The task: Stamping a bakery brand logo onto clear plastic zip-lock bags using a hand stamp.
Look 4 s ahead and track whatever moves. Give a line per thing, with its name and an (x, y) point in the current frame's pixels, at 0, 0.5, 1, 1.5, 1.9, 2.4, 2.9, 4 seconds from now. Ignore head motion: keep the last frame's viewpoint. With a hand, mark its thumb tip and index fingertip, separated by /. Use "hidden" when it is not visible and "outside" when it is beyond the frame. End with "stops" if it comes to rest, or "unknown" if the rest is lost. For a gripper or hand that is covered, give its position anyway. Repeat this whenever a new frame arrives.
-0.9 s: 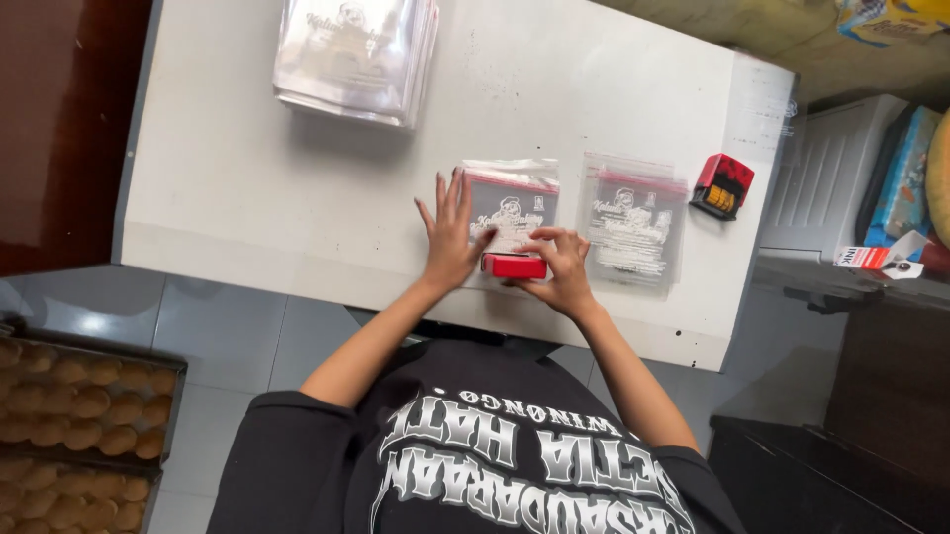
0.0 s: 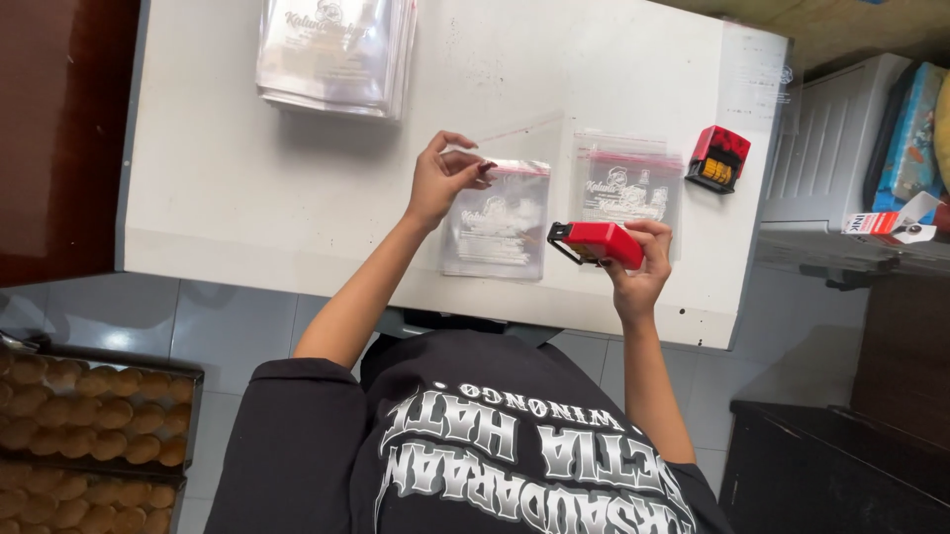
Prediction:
red hand stamp: (597, 245) (597, 301) (617, 265) (693, 296) (701, 250) (711, 260) (692, 261) (498, 227)
clear printed plastic bag: (506, 187) (515, 155) (599, 174) (644, 187) (632, 195) (628, 194) stops
left hand: (485, 166)/(470, 143) (508, 133)/(520, 81) (554, 145)/(555, 89) (600, 142)/(602, 96) (626, 171)/(628, 153) (625, 180)/(619, 146) (466, 171)/(464, 146) (463, 180)/(464, 179)
right hand: (593, 254)/(614, 236) (634, 307)/(599, 283) (658, 278)/(634, 235) (742, 292)/(694, 276) (748, 244)/(716, 236) (744, 253)/(730, 252) (732, 263)/(691, 242) (498, 236)/(492, 207)

